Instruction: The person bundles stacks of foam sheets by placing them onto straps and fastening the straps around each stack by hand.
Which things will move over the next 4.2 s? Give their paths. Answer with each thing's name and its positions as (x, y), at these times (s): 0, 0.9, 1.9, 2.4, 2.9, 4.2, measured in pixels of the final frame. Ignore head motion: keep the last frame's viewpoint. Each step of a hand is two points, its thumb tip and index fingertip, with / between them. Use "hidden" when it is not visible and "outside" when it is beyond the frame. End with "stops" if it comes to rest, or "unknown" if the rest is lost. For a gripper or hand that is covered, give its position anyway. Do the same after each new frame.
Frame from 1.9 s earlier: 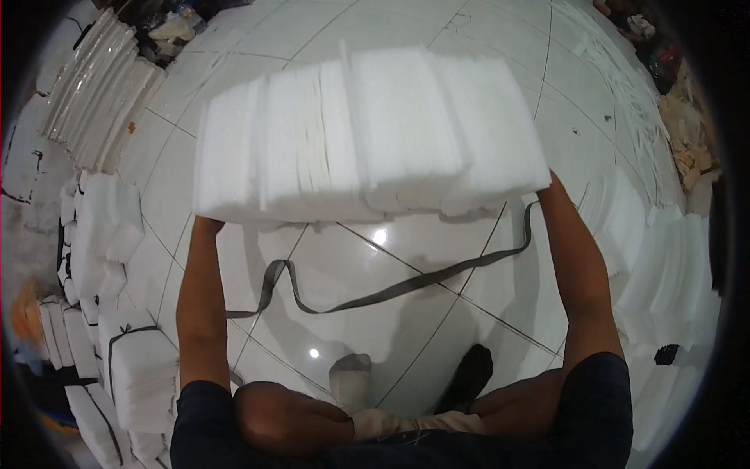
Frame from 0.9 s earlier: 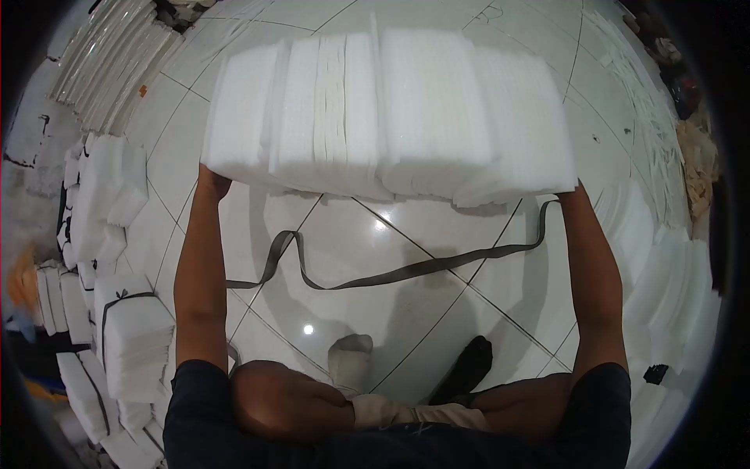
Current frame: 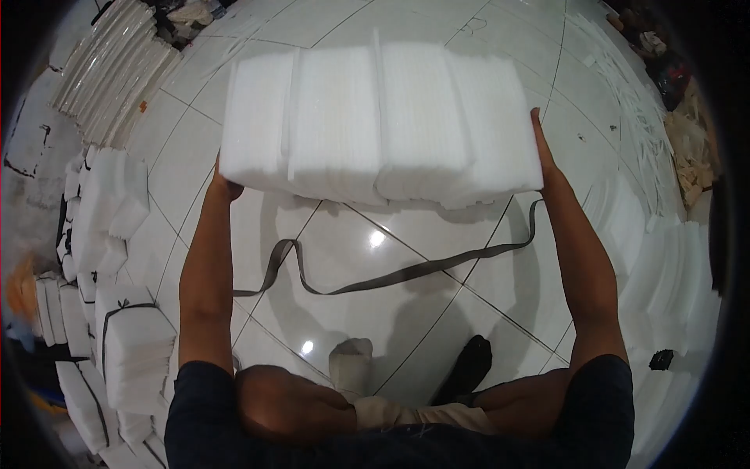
stack of white foam sheets: (379, 124) (378, 114) (345, 254) (261, 297) (288, 301) (245, 326)
long gray strap: (375, 284) (375, 284) (375, 284) (375, 284) (459, 230) (471, 319)
left hand: (234, 140)/(250, 135) (248, 141)/(260, 138) (202, 412)/(193, 397) outside/(135, 424) (168, 463)/(90, 330) outside/(75, 349)
right hand: (539, 109)/(501, 112) (513, 117)/(500, 118) (352, 264)/(331, 283) (435, 267)/(436, 249) (476, 189)/(478, 183) (334, 131)/(326, 142)

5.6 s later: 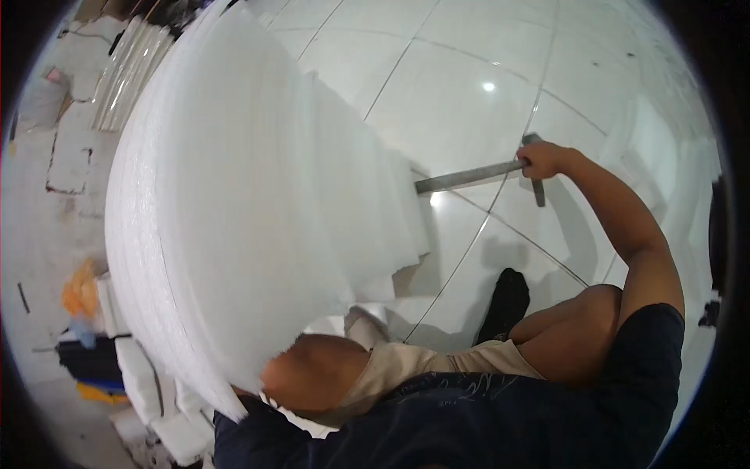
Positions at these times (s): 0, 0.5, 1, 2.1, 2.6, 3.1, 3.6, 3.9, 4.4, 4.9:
stack of white foam sheets: (258, 211) (228, 185) (228, 185) (162, 262) (211, 150) (252, 152) (239, 99) (347, 123) (343, 124) (350, 124)
long gray strap: (463, 178) (499, 144) (146, 267) hidden hidden hidden (223, 193) (363, 189) (332, 186) (356, 176)
left hand: (263, 257)/(269, 255) (305, 249)/(306, 248) (199, 257)/(195, 251) (101, 199)/(107, 183) (126, 53)/(142, 34) (138, 59)/(151, 46) (63, 170)/(71, 138) (248, 200)/(257, 192) (259, 205)/(267, 197) (255, 201)/(264, 193)
right hand: (527, 174)/(526, 163) (633, 102)/(643, 103) (559, 19)/(543, 0) (94, 175)/(103, 148) (88, 91)/(99, 78) (131, 32)/(138, 31) outside (436, 34)/(452, 37) (405, 17)/(411, 20) (425, 26)/(432, 37)

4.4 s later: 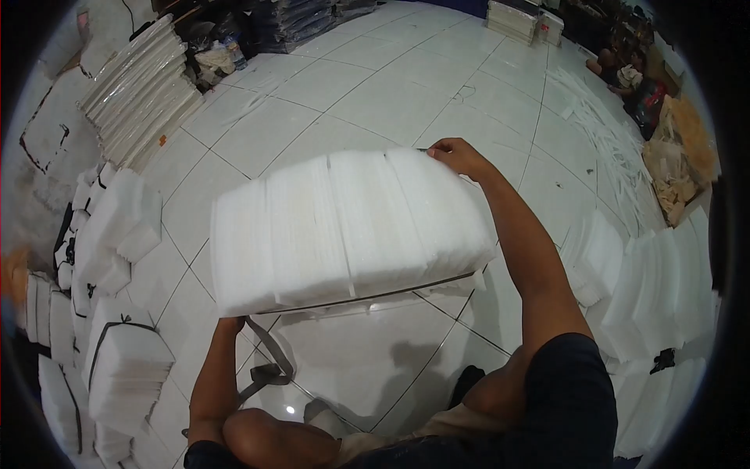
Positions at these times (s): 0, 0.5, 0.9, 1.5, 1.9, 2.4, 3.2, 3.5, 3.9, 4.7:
stack of white foam sheets: (349, 231) (354, 233) (351, 240) (351, 235) (355, 239) (357, 240) (427, 239) (355, 244) (356, 240) (345, 240)
long gray strap: (363, 298) (373, 301) (365, 310) (370, 301) (381, 294) (379, 292) (437, 272) (372, 291) (375, 280) (372, 286)
left hand: (238, 285)/(245, 278) (238, 281)/(244, 274) (234, 287)/(240, 280) (229, 294)/(230, 283) (242, 299)/(240, 288) (234, 295)/(240, 288) unknown
right hand: (432, 149)/(432, 151) (438, 157)/(439, 166) (475, 197)/(478, 217) (439, 215)/(447, 217) (459, 221)/(451, 237) (462, 227)/(454, 235) (462, 217)/(456, 223) (445, 231)/(447, 238) (453, 219)/(456, 219) (427, 183)/(423, 194)

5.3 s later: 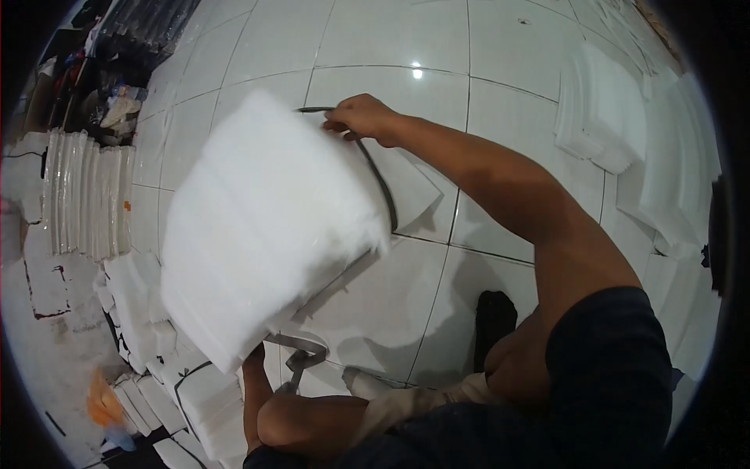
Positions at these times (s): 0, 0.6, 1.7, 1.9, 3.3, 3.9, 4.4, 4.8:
stack of white foam sheets: (278, 229) (306, 224) (271, 228) (283, 228) (130, 278) (105, 345) (125, 345) (167, 354)
long gray strap: (387, 199) (293, 347) (233, 186) (255, 199) (109, 251) (147, 377) (181, 374) (183, 361)
right hand: (329, 118)/(328, 132) (399, 178)/(400, 177) (334, 84)/(358, 115) (351, 131)/(363, 128) (349, 53)/(356, 92) (40, 160)/(49, 126) (52, 305)/(49, 292) (47, 299)/(50, 285)

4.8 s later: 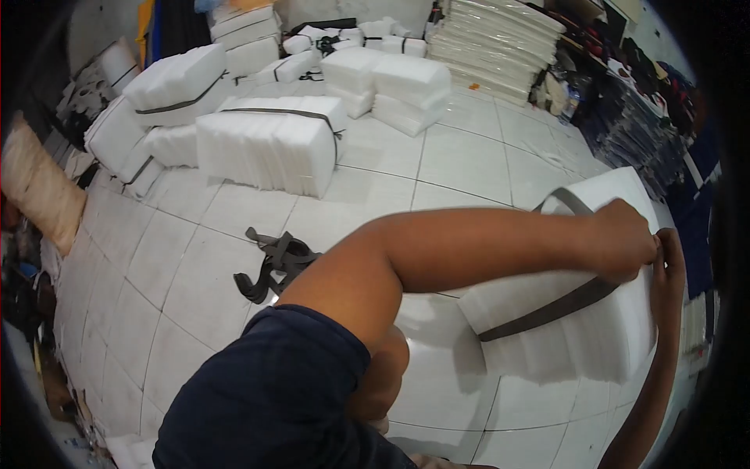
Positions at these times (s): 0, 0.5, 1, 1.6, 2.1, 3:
stack of white foam sheets: (568, 299) (573, 294) (582, 296) (584, 299) (635, 347) (631, 337)
long gray strap: (557, 310) (555, 309) (553, 310) (559, 308) (608, 320) (629, 286)
left hand: (633, 265)/(631, 259) (634, 256)/(626, 254) (638, 264)/(628, 262) (592, 276)/(586, 269) (642, 294)/(633, 302) (644, 268)/(639, 264)
right hand: (659, 239)/(657, 244) (654, 263)/(660, 247) (653, 267)/(659, 268) (643, 270)/(639, 280) (639, 331)/(643, 321) (643, 286)/(645, 270)

